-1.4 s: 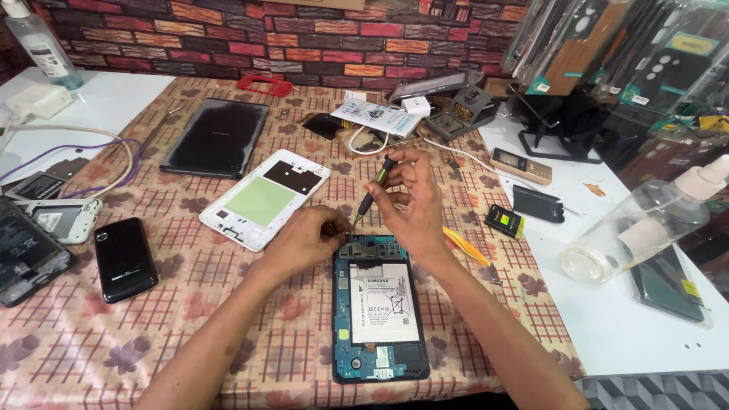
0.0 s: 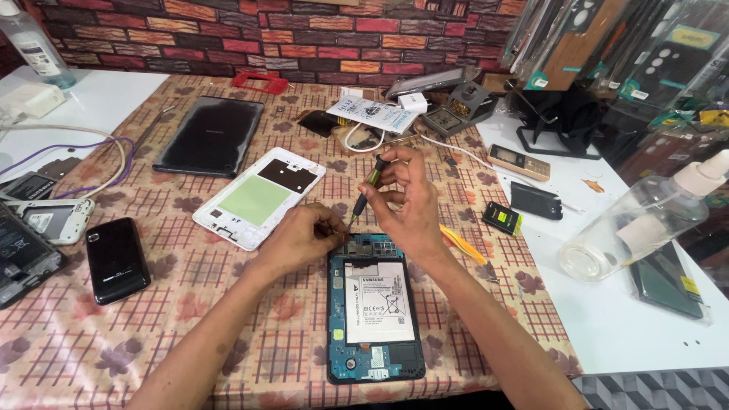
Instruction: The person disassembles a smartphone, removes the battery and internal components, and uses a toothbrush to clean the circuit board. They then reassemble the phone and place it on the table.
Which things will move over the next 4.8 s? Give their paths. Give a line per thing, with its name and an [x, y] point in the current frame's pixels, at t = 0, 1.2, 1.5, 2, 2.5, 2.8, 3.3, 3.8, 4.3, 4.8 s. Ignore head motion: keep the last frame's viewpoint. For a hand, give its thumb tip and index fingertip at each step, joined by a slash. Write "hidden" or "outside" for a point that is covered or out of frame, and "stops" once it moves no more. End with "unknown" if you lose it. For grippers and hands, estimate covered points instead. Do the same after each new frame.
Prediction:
black and green screwdriver: [369, 188] [360, 192] stops
right hand: [366, 184]/[386, 154] [356, 192]/[372, 163] stops

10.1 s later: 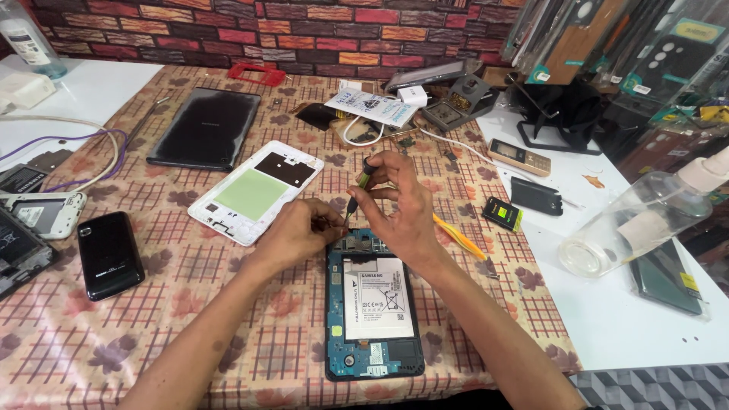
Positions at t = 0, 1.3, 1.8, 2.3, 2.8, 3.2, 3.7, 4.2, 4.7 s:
right hand: [354, 188]/[372, 159] [356, 189]/[373, 160] [354, 190]/[371, 161] [354, 190]/[372, 160] [354, 191]/[372, 162] [354, 191]/[371, 162] [354, 190]/[370, 162] [348, 201]/[360, 162] [350, 196]/[362, 153]

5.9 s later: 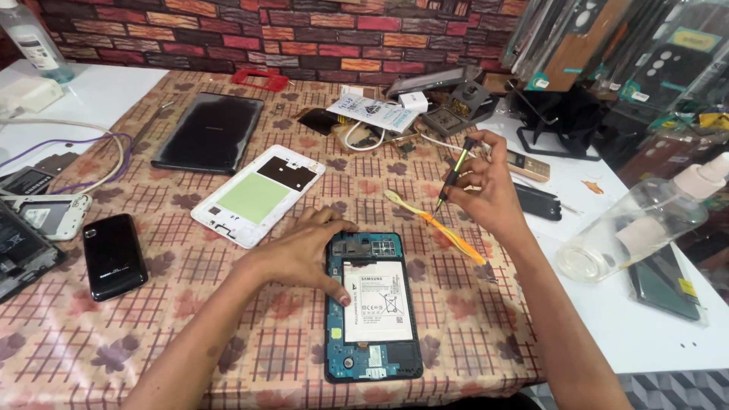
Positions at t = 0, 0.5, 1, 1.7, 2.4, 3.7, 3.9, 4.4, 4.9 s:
black and green screwdriver: [453, 177] [448, 185] [438, 186] [373, 265] [376, 262] [375, 265] [381, 276] [388, 301] [393, 288]
opened tablet with blue circuit board: [372, 305] [378, 304] [371, 292] [356, 276] stops
left hand: [340, 315]/[352, 223] [321, 361]/[379, 241] [322, 345]/[363, 235] [352, 337]/[367, 244] [351, 340]/[365, 242] [350, 341]/[365, 245] [350, 343]/[363, 244] [354, 250]/[350, 207] [348, 249]/[342, 210]
right hand: [449, 193]/[472, 136] [445, 202]/[460, 149] [430, 201]/[452, 145] [375, 293]/[372, 222] [383, 289]/[371, 221] [384, 294]/[371, 228] [384, 307]/[382, 237] [390, 321]/[400, 289] [387, 312]/[408, 272]

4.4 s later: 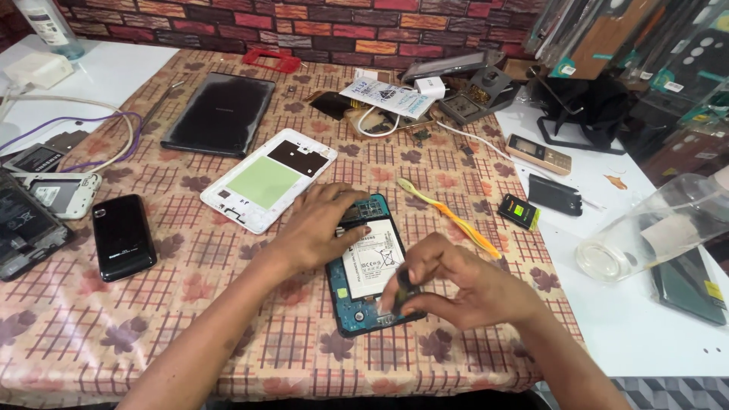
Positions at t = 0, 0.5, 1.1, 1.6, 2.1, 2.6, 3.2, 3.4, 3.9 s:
black and green screwdriver: [403, 290] [409, 277] [412, 273] [404, 280] [441, 213] [464, 208] [422, 236] [403, 248] [405, 272]
white tablet back cover: [270, 180] [270, 180] [270, 180] [267, 177] [257, 183] [356, 142] [380, 270] [373, 268] [366, 266]
left hand: [368, 237]/[365, 193] [362, 235]/[357, 195] [362, 236]/[358, 196] [335, 203]/[333, 184] [297, 212]/[289, 183] [309, 156]/[318, 155] [339, 237]/[327, 240] [346, 231]/[327, 197] [337, 207]/[333, 194]
right hand: [404, 310]/[416, 278] [402, 301]/[425, 261] [396, 295]/[429, 249] [395, 302]/[416, 255] [438, 208]/[459, 166] [446, 185]/[435, 170] [393, 245]/[397, 222] [399, 253]/[399, 214] [395, 334]/[370, 240]

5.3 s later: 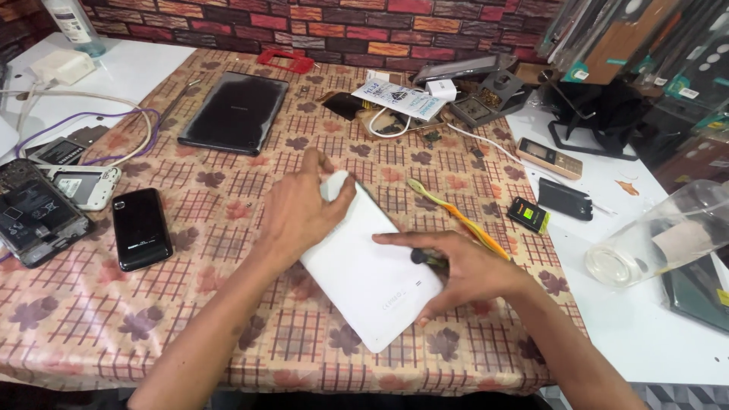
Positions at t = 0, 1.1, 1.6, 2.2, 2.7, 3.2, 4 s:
black and green screwdriver: [427, 259] [432, 220] [426, 226] [422, 232] [443, 239] [409, 275] [414, 302]
white tablet back cover: [367, 262] [275, 130] [243, 129] [243, 121] stops
glossy black smartphone: [141, 229] [141, 229] [141, 229] [167, 235] [293, 219] [375, 257] [378, 262]
left hand: [348, 184]/[321, 172] [264, 156]/[283, 133] [215, 170]/[212, 138] [195, 200]/[147, 172] [316, 176]/[312, 170] [365, 214]/[371, 227] [366, 206]/[353, 236]
right hand: [426, 325]/[379, 243] [416, 226]/[414, 189] [412, 236]/[411, 205] [424, 241]/[405, 209] [410, 249]/[405, 226] [388, 304]/[368, 249] [415, 300]/[374, 253]

